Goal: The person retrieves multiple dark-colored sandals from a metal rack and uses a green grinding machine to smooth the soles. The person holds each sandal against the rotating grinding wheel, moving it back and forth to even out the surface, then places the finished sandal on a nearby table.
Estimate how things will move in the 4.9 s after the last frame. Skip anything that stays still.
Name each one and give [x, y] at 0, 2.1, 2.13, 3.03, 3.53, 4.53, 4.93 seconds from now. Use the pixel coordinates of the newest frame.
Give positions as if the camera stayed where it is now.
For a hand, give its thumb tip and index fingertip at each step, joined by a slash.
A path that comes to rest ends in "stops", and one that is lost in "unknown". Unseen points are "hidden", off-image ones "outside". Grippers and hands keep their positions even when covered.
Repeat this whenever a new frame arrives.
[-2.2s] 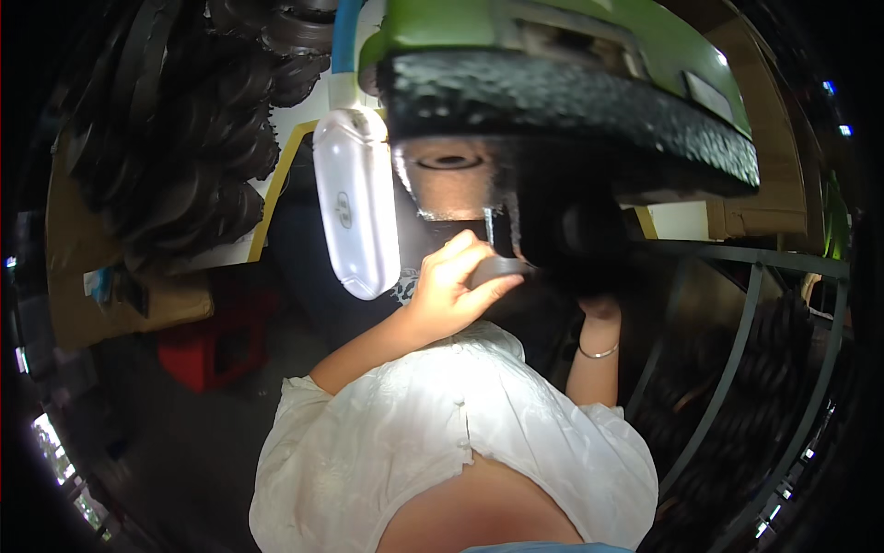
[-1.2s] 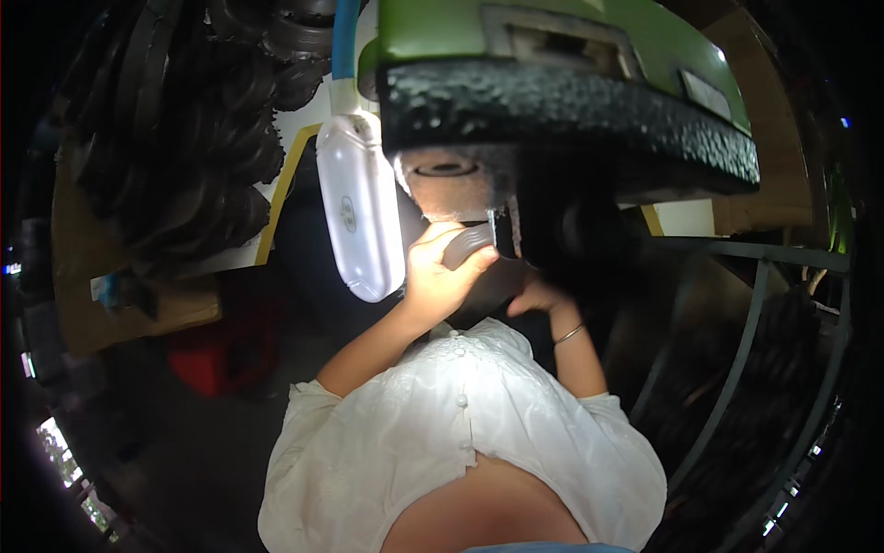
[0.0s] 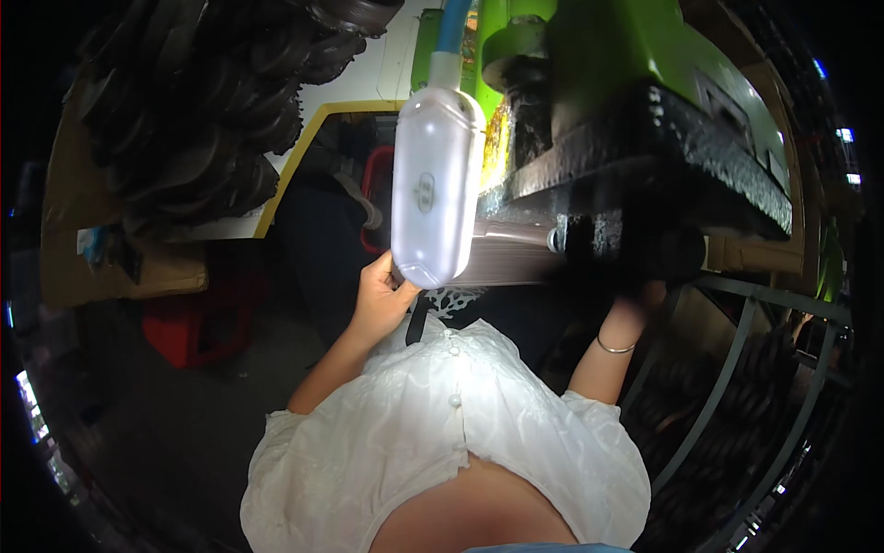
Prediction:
dark brown sandal sole: [525, 256] [473, 238] [474, 238] [532, 258] [469, 254] [499, 255] [480, 249]
left hand: [425, 269]/[425, 251] [475, 267]/[473, 244] [483, 271]/[482, 249] [446, 246]/[446, 229] [370, 255]/[368, 240] [508, 263]/[486, 236] [482, 255]/[473, 227]
right hand: [646, 262]/[641, 224] [481, 256]/[497, 228] [480, 258]/[496, 229] [659, 271]/[643, 236] [568, 246]/[569, 215] [518, 262]/[516, 233] [493, 256]/[493, 219]

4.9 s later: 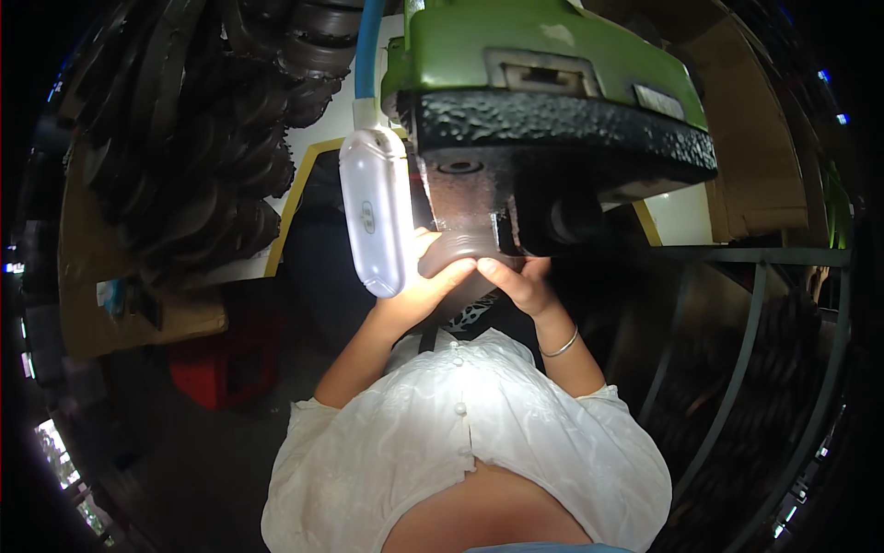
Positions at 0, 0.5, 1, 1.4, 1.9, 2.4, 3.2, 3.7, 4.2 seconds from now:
dark brown sandal sole: [467, 260] [672, 188] [702, 208] stops
dark brown sandal sole: hidden [669, 126] [665, 140] [509, 252] [508, 288] [493, 279] [538, 260] [487, 265] [416, 284]
left hand: [472, 265]/[460, 240] [396, 259]/[393, 250] [422, 262]/[420, 252] [502, 292]/[467, 233] [519, 300]/[514, 262] [506, 264]/[493, 242] [477, 276]/[470, 264] [394, 285]/[398, 259] [316, 316]/[323, 292]
right hand: [480, 265]/[477, 229] [722, 278]/[722, 268] [611, 161]/[631, 135] [487, 273]/[530, 247] [470, 334]/[463, 294] [459, 339]/[454, 317] [666, 265]/[668, 236] [621, 263]/[620, 223] [551, 258]/[537, 219]

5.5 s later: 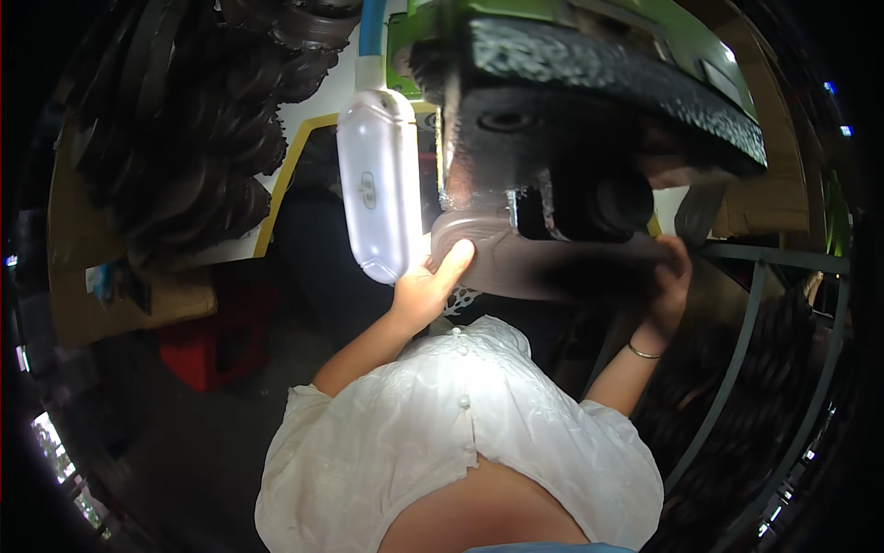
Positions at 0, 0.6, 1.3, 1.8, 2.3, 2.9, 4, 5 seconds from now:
dark brown sandal sole: [552, 263] [532, 242] [416, 251] [443, 257] [650, 183] [529, 17] hidden hidden
dark brown sandal sole: hidden hidden hidden hidden [627, 37] [590, 31] [489, 270] [531, 258]
left hand: [469, 248]/[469, 228] [420, 251]/[420, 238] [299, 265]/[297, 246] [382, 295]/[380, 284] [483, 302]/[480, 281] [463, 295]/[460, 279] [510, 285]/[498, 239] [476, 265]/[473, 234]
right hand: [659, 270]/[661, 236] [666, 233]/[653, 188] [544, 242]/[540, 195] [474, 242]/[483, 196] [701, 177]/[725, 166] [557, 67]/[578, 56] [493, 316]/[480, 256] [628, 292]/[628, 260]

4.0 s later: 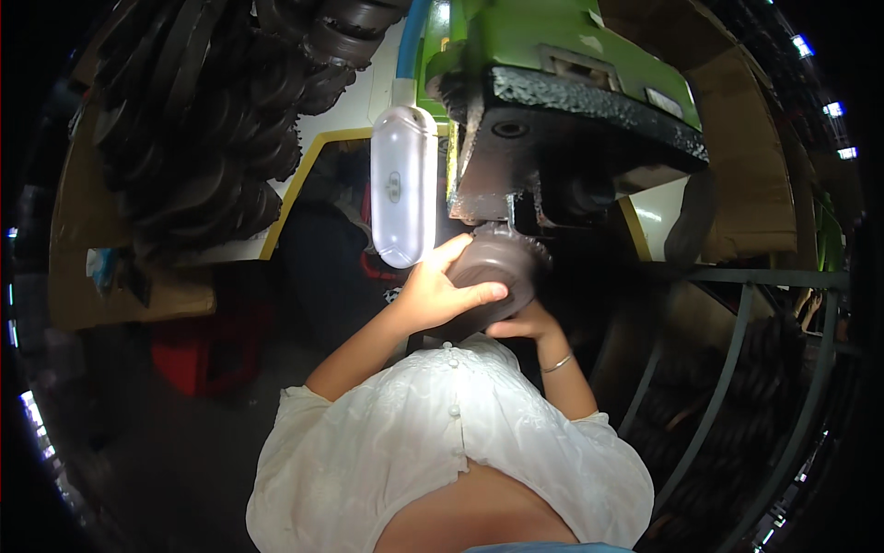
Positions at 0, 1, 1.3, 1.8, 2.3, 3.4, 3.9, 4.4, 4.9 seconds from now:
dark brown sandal sole: [486, 281] [524, 272] [522, 261] [475, 257] [424, 272] [530, 277] [525, 259] [501, 257] [405, 264]
left hand: [504, 296]/[495, 254] [474, 279]/[472, 250] [460, 277]/[460, 251] [384, 279]/[385, 261] [320, 312]/[322, 284] [474, 255]/[477, 239] [432, 270]/[432, 250] [405, 275]/[412, 262] [299, 279]/[298, 259]
right hand: [487, 329]/[477, 272] [617, 312]/[618, 282] [653, 270]/[650, 240] [597, 274]/[591, 235] [514, 262]/[507, 219] [590, 316]/[588, 296] [655, 247]/[640, 214] [657, 214]/[632, 185] [537, 251]/[520, 227]

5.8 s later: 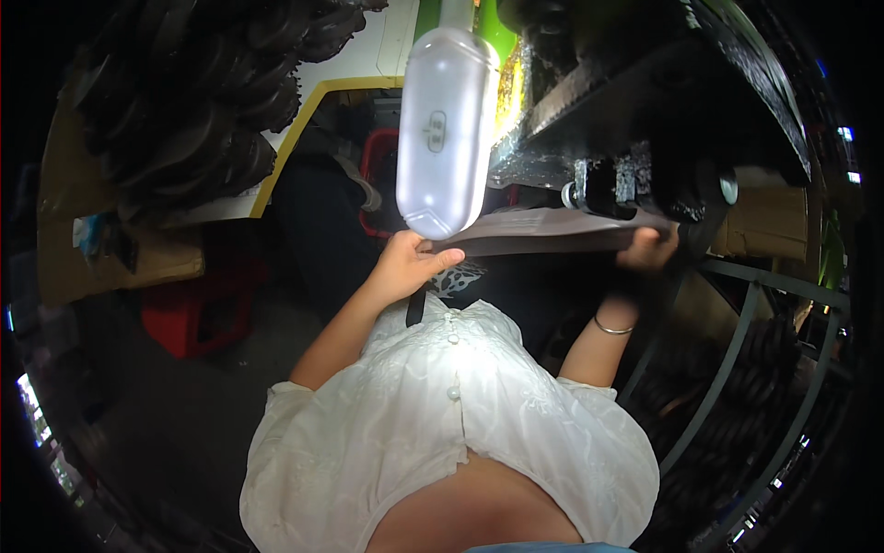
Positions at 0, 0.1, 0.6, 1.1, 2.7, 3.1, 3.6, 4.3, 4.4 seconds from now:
dark brown sandal sole: [546, 232] [564, 238] [631, 285] [616, 16] stops
left hand: [453, 251]/[457, 234] [463, 238]/[473, 223] [474, 248]/[474, 229] [511, 251]/[505, 193] [433, 254]/[426, 244] [435, 255]/[429, 244] [434, 257]/[428, 247] [429, 255]/[425, 250] [427, 254]/[424, 250]
right hand: [641, 237]/[645, 202] [667, 259]/[661, 220] [634, 308]/[658, 246] [514, 162]/[590, 133] [579, 156]/[607, 153] [573, 155]/[617, 146] [544, 173]/[618, 171] [610, 235]/[682, 225] [616, 265]/[686, 249]

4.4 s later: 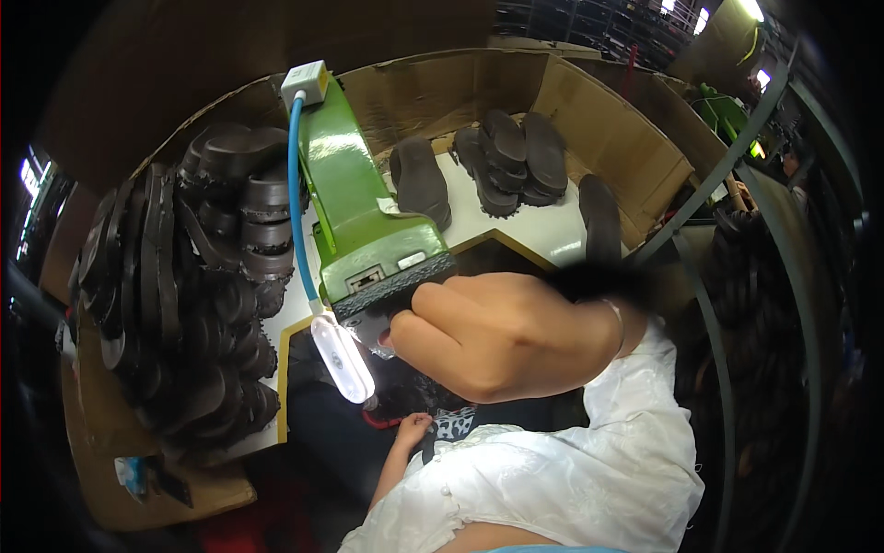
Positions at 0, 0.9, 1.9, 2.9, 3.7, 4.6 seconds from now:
dark brown sandal sole: [544, 149] [544, 149] [544, 152] [446, 376] [475, 348] [404, 386]
left hand: [431, 419]/[428, 417] [425, 420]/[423, 419] [423, 422]/[420, 421] [459, 358]/[447, 355] [443, 383]/[433, 382] [358, 430]/[351, 416]
right hand: [444, 363]/[443, 339] [440, 334]/[440, 322] [547, 175]/[553, 191] [442, 443]/[428, 424] [589, 266]/[572, 250] [508, 328]/[489, 313]

